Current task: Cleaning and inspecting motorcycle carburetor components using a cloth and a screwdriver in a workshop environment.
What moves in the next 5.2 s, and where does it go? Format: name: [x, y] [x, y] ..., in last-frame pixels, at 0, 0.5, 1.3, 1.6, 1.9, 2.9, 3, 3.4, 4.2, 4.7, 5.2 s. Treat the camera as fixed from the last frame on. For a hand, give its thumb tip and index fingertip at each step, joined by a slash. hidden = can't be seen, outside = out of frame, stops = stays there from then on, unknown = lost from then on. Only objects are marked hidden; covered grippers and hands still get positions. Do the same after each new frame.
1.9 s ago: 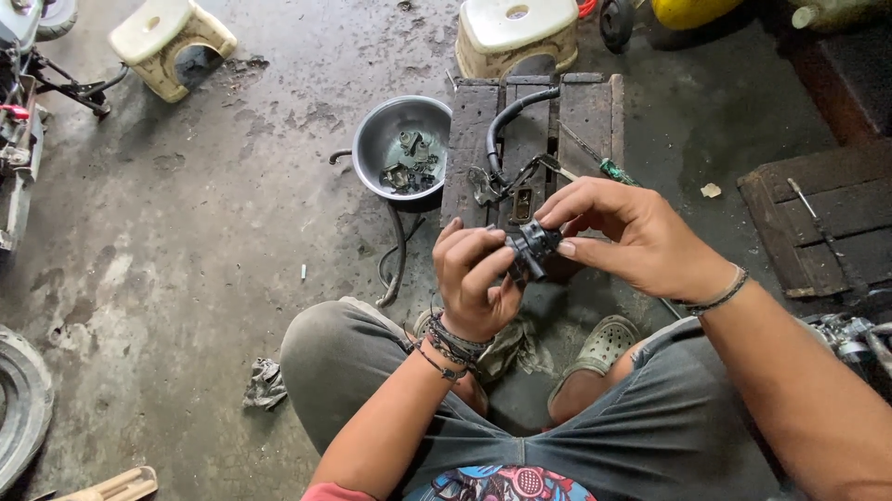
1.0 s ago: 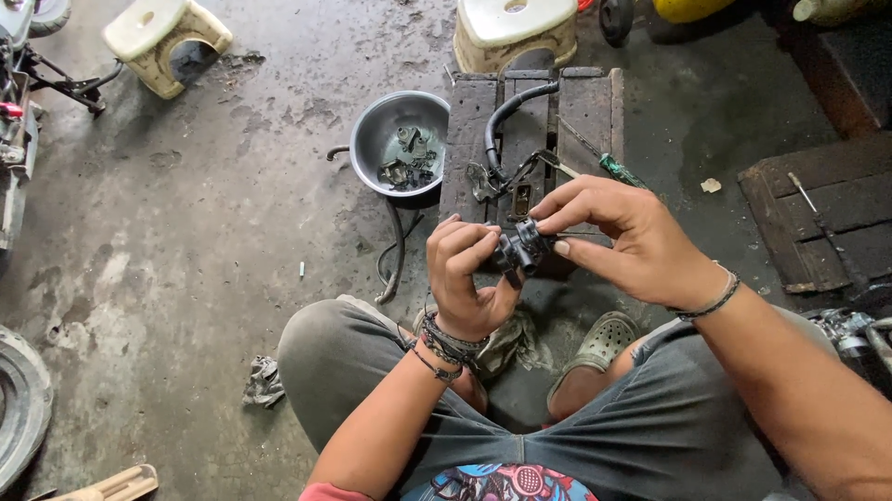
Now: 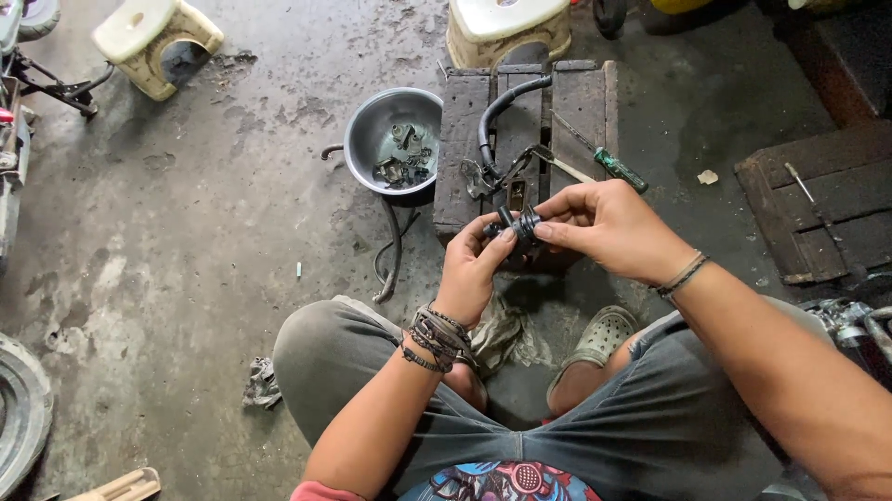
black plastic valve body: [517, 230] [510, 227] [480, 258] [482, 273] [484, 268] [492, 239] [492, 237] [490, 228] [501, 240] [503, 246] [494, 248]
left hand: [507, 230]/[511, 214] [510, 231]/[506, 203] [455, 298]/[476, 230] [465, 313]/[477, 246] [463, 300]/[485, 241] [477, 237]/[489, 218] [464, 225]/[484, 211] [465, 213]/[517, 224] [481, 222]/[530, 239] [486, 229]/[539, 244] [444, 221]/[499, 247]
right hand: [542, 233]/[537, 216] [536, 236]/[530, 214] [509, 268]/[502, 244] [510, 283]/[505, 263] [509, 280]/[507, 257] [516, 254]/[512, 227] [518, 238]/[510, 217] [514, 239]/[508, 211] [516, 243]/[510, 214] [519, 243]/[514, 220] [513, 258]/[506, 222]

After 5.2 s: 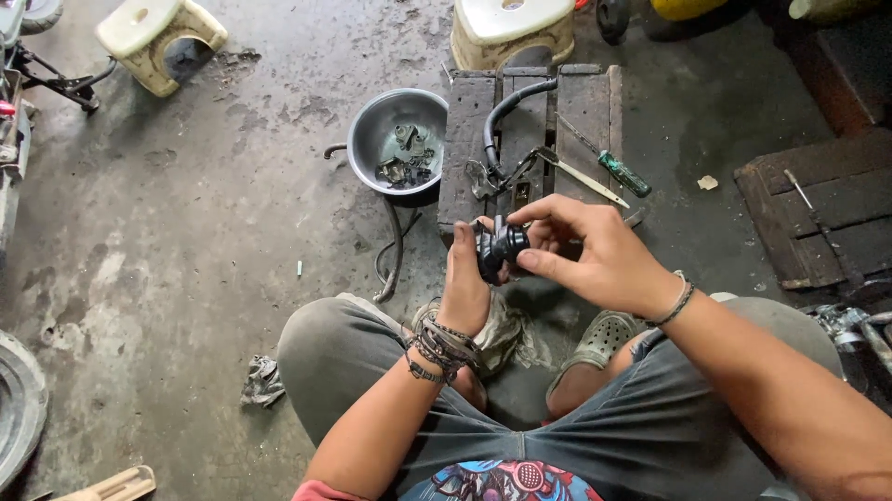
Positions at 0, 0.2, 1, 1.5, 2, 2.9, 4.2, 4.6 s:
left hand: [451, 221]/[505, 247] [460, 231]/[504, 256] [455, 206]/[506, 245] [496, 249]/[512, 215] [495, 260]/[506, 240] [459, 209]/[501, 229] [457, 202]/[512, 227] [455, 213]/[504, 225]
right hand: [520, 258]/[514, 222] [522, 266]/[508, 227] [529, 270]/[512, 213] [539, 252]/[520, 220] [518, 264]/[511, 248] [518, 257]/[504, 225] [518, 251]/[497, 211] [521, 245]/[509, 221]

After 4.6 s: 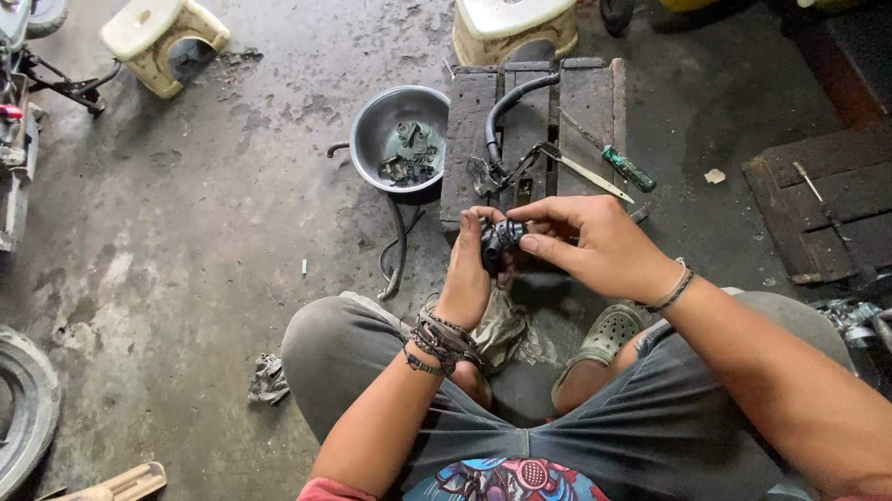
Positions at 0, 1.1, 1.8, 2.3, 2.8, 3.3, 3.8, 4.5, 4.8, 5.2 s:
black plastic valve body: [500, 241] [502, 244] [511, 244] [522, 260] [468, 228] [453, 227] [485, 233] [494, 249] [482, 243] [493, 252]
cream toothbrush: [590, 174] [590, 174] [590, 174] [590, 174] [590, 174] [565, 172] [502, 250] [515, 238] [532, 243] [547, 218]
left hand: [456, 211]/[506, 222] [458, 206]/[530, 238] [467, 209]/[519, 231] [506, 241]/[521, 244] [446, 206]/[472, 194] [426, 207]/[462, 194] [463, 194]/[506, 209] [472, 206]/[510, 219] [456, 204]/[500, 220] [474, 210]/[505, 221]
right hand: [522, 242]/[510, 218] [533, 230]/[521, 206] [539, 213]/[539, 230] [534, 234]/[541, 240] [613, 171]/[617, 160] [587, 178]/[590, 179] [512, 231]/[524, 234] [513, 228]/[523, 226] [521, 244]/[528, 228] [532, 218]/[543, 202]

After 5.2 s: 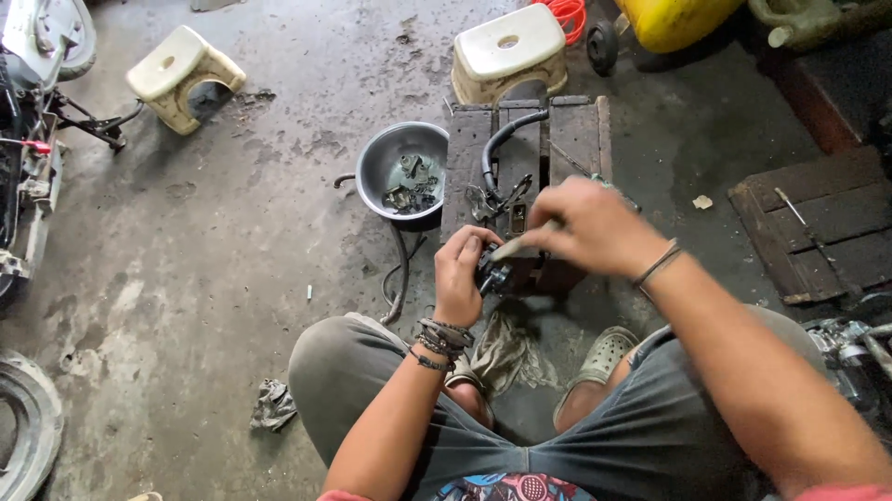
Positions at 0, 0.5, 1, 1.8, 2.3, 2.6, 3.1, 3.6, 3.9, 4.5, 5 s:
black plastic valve body: [492, 271] [484, 268] [475, 259] [465, 259] [430, 237] [446, 222] [475, 224] [470, 224] [471, 226] hidden hidden
cream toothbrush: [537, 235] [546, 237] [521, 249] [515, 231] [570, 209] [564, 201] [537, 207] [541, 201] stops
metal cover with curved rubber hose: [486, 156] [486, 156] [486, 156] [486, 156] [486, 156] [486, 156] [486, 159] [480, 170] stops
left hand: [473, 232]/[502, 243] [453, 231]/[495, 239] [445, 224]/[489, 235] [429, 227]/[473, 235] [390, 223]/[428, 215] [420, 203]/[428, 206] [498, 229]/[461, 198] [498, 228]/[461, 198] [491, 229]/[463, 203] [490, 230]/[487, 212] [505, 222]/[501, 205]
right hand: [527, 240]/[537, 225] [539, 242]/[549, 228] [517, 254]/[528, 238] [518, 231]/[525, 223] [589, 212]/[585, 208] [585, 202]/[583, 200] [508, 226]/[544, 218] [526, 213]/[549, 206] [530, 209]/[555, 205] [534, 221]/[562, 221] [533, 223]/[559, 224]

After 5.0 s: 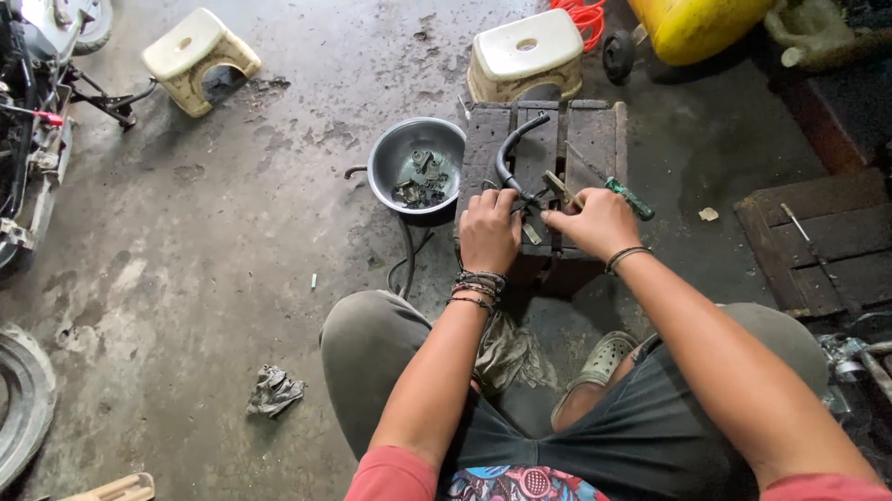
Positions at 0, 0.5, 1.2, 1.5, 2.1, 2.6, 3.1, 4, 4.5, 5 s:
cream toothbrush: [566, 193] [571, 194] [649, 199] [674, 207] [729, 183] [748, 141] [676, 163] [577, 222] [550, 241] [567, 223]
metal cover with curved rubber hose: [502, 167] [505, 171] [566, 226] [588, 236] [608, 237] [631, 146] [580, 157] [482, 192] [499, 192] [496, 193]
bent metal bracket: [520, 203] [525, 196] [533, 186] [542, 176] [545, 177] [528, 180] stops
left hand: [517, 216]/[515, 199] [516, 211]/[514, 207] [512, 201]/[511, 198] [514, 185]/[513, 181] [522, 191]/[523, 181] [493, 192]/[492, 160] [505, 181]/[506, 167] [491, 200]/[505, 218] [505, 202]/[517, 220] [510, 207]/[520, 225]
right hand: [546, 219]/[570, 221] [554, 218]/[585, 210] [640, 234]/[658, 212] [670, 245]/[689, 232] [707, 219]/[716, 210] [711, 168]/[733, 173] [637, 189]/[661, 185] [592, 208]/[591, 221] [547, 238]/[553, 222] [574, 211]/[581, 207]

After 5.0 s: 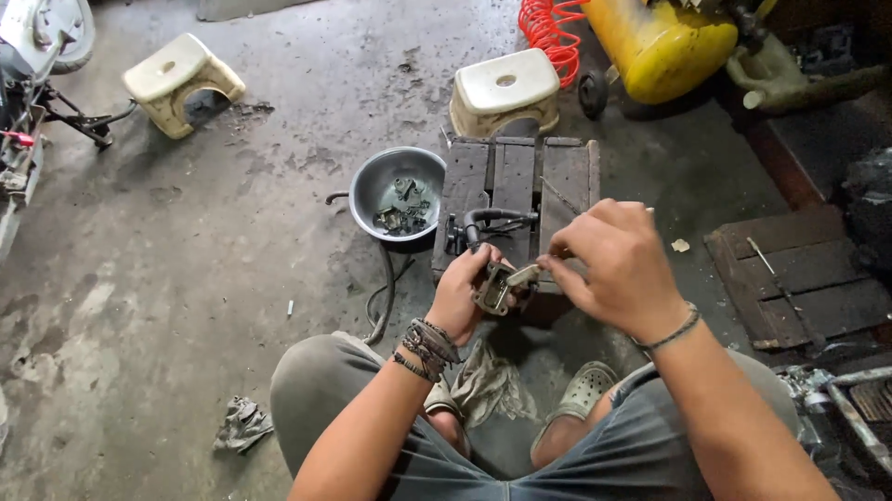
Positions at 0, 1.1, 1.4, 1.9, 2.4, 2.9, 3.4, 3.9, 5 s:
cream toothbrush: [541, 267] [530, 284] [532, 278] [536, 269] [538, 260] [543, 253] [537, 273] [567, 244] [527, 270]
metal cover with curved rubber hose: [472, 231] [455, 225] [435, 225] [412, 238] [420, 237] [461, 241] [473, 241] [477, 241] [485, 252]
left hand: [486, 246]/[496, 264] [476, 245]/[484, 254] [459, 238]/[469, 249] [439, 239]/[453, 246] [447, 242]/[457, 245] [482, 245]/[489, 252] [495, 256]/[499, 264] [491, 252]/[494, 265] [487, 258]/[495, 276]
right hand: [547, 256]/[554, 252] [536, 280]/[540, 271] [533, 275]/[539, 262] [537, 266]/[547, 254] [546, 255]/[553, 243] [544, 249]/[551, 235] [528, 264]/[537, 260] [560, 243]/[566, 226] [529, 261]/[534, 266]

